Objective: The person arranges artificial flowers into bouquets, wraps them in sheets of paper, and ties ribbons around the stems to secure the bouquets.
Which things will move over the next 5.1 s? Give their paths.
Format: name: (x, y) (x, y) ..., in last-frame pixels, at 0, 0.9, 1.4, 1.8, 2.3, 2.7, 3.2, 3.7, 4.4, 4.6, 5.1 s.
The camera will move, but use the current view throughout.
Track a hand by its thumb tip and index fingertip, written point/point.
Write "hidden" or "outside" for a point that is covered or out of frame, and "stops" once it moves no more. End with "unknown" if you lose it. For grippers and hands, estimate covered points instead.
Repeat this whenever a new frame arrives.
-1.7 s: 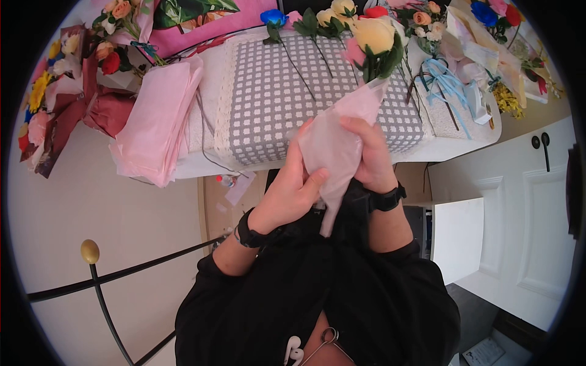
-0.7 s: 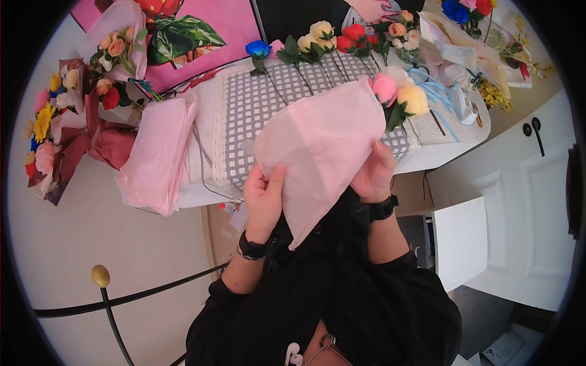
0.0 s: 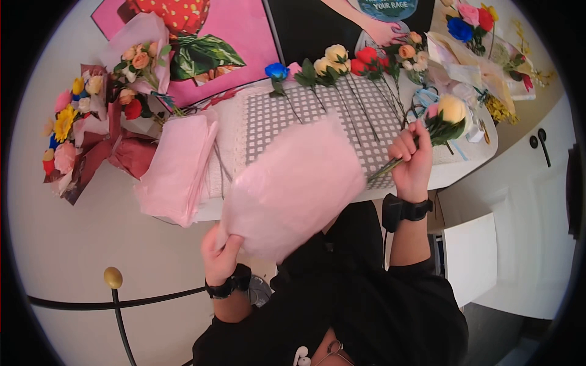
pink wrapping paper sheet: (293, 188) (186, 245) (289, 170) (264, 182) (261, 178) (219, 155) (184, 158) (181, 165) stops
white rose: hidden (241, 89) (241, 98) (241, 98) (241, 98) (241, 98) (241, 98) (241, 98) (241, 79) (236, 79) (281, 87)
cream rose: (441, 124) (241, 96) (243, 97) (243, 97) (243, 97) (243, 97) (243, 97) (243, 97) (260, 73) (264, 69) (292, 79)
pink rose: (433, 113) (258, 85) (261, 87) (261, 87) (261, 87) (261, 87) (261, 87) (261, 87) (248, 88) (250, 90) (257, 95)
left hand: (238, 233)/(238, 224) (163, 274)/(162, 267) (288, 234)/(297, 229) (222, 218)/(206, 196) (186, 200)/(182, 194) (165, 191)/(168, 184) (158, 188)/(154, 179) (271, 136)/(259, 149) (260, 135)/(263, 147) (272, 147)/(275, 159) (313, 152)/(311, 161)
right hand: (418, 121)/(411, 130) (251, 109)/(258, 96) (329, 156)/(300, 159) (278, 189)/(264, 172) (292, 187)/(284, 174) (292, 175)/(280, 142) (326, 185)/(312, 173) (319, 183)/(317, 176) (306, 188)/(303, 184) (287, 197)/(285, 192) (315, 180)/(313, 181)

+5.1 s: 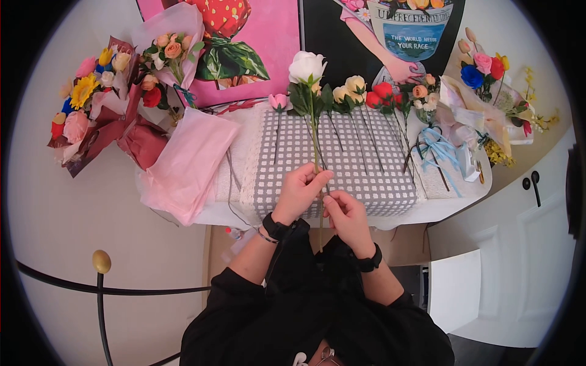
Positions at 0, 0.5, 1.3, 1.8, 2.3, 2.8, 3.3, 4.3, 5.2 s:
white rose: (309, 108) (270, 103) (272, 124) (274, 124) (275, 129) stops
cream rose: (316, 102) (355, 97) (350, 103) stops
left hand: (328, 173)/(324, 181) (304, 152)/(306, 168) (282, 147)/(272, 150) (286, 156)/(275, 150) stops
right hand: (326, 199)/(323, 200) (370, 167)/(370, 170) (362, 150)/(368, 142) outside (477, 350)/(479, 362) (456, 327)/(456, 345) (446, 365)/outside outside outside

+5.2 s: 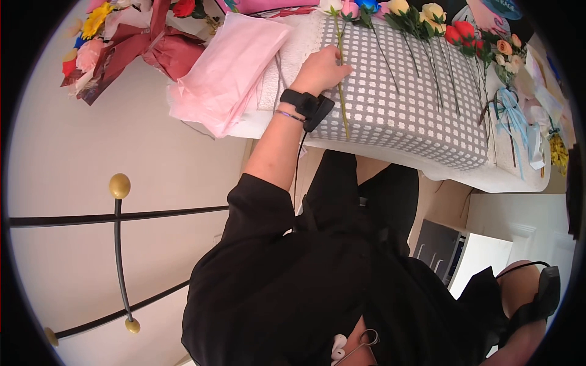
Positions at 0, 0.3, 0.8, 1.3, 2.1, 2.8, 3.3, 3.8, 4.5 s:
left hand: (350, 70)/(336, 59) (351, 69)/(337, 59) (354, 69)/(338, 58) (351, 69)/(339, 60) (353, 65)/(340, 52) (394, 139)/(395, 137) (405, 116)/(415, 109) (402, 116)/(412, 112) (415, 150)/(422, 144)

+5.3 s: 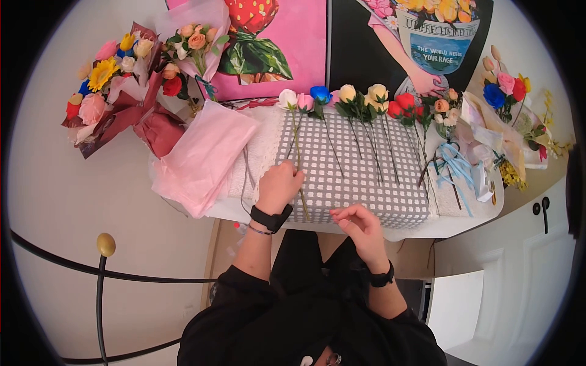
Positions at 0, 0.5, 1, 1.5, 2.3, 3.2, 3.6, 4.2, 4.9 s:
white rose: (296, 130) (290, 110) (286, 125) (291, 117) (291, 117) (286, 126) (281, 126) (294, 123) (294, 123)
pink rose: (304, 110) (304, 110) (304, 110) (304, 110) (300, 104) (324, 106) stops
blue rose: (320, 107) (320, 107) (320, 107) (320, 107) (352, 109) (316, 102) (305, 108) stops
left hand: (303, 172)/(291, 174) (299, 165)/(298, 172) (289, 161)/(282, 157) (294, 148)/(285, 143) (310, 138)/(301, 138) (294, 155)/(284, 158) (293, 157)/(287, 160) (285, 177)/(277, 180) outside/(435, 364)
right hand: (340, 222)/(339, 219) (332, 221)/(330, 224) (332, 227)/(330, 228) (344, 162)/(348, 164) (358, 192)/(362, 196) (324, 155)/(329, 156) (312, 177)/(324, 179) (394, 237)/(395, 246) (373, 235)/(374, 236)

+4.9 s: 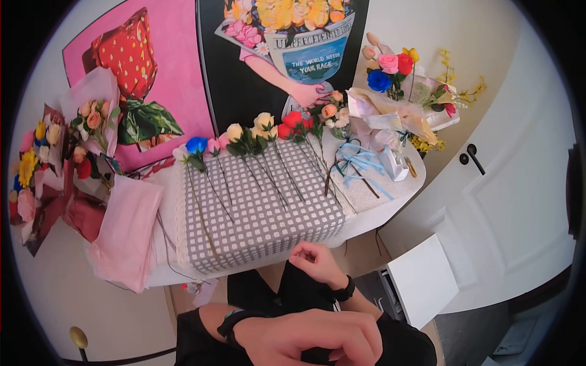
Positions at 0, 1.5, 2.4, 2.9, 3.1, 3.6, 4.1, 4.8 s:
cream calla lily: hidden hidden (246, 202) (208, 210) (235, 197) (266, 133) (258, 147) (258, 147)
left hand: outside (267, 214)/(267, 218) (270, 251)/(270, 245) (242, 245)/(246, 240) (256, 235)/(262, 230) (257, 223)/(258, 220) stops
right hand: (291, 258)/(293, 258) (431, 98)/(431, 93) (254, 232)/(244, 230) (259, 265)/(258, 263) (267, 266)/(266, 268) (286, 175)/(292, 180) (287, 179)/(298, 176) (415, 74)/(414, 72)

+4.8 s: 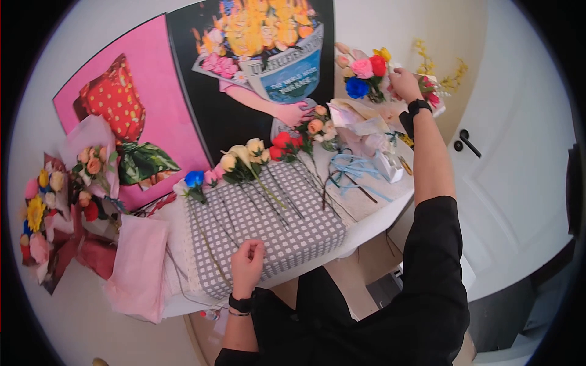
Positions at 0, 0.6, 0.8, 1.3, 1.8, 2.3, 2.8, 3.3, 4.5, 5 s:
yellow tulip: (383, 58) (401, 8) (308, 84) (213, 215) (175, 225) stops
red rose: (377, 67) (377, 67) (377, 67) (377, 67) (377, 67) (377, 67) (378, 68) (383, 56) (224, 211) (178, 225)
left hand: (261, 244)/(262, 243) (250, 241)/(253, 242) (252, 244)/(248, 235) (234, 278)/(245, 277) (188, 243)/(194, 244) (205, 245)/(196, 239) (209, 256)/(202, 249) (210, 255)/(203, 249) (257, 257)/(259, 256) (206, 256)/(210, 255)
right hand: (390, 73)/(389, 71) (392, 25)/(394, 23) (294, 132)/(299, 132) (223, 240)/(226, 238) (288, 265)/(282, 260) (341, 195)/(339, 192) (377, 78)/(381, 71) (373, 59)/(376, 59) (230, 218)/(228, 217) (360, 160)/(353, 155)

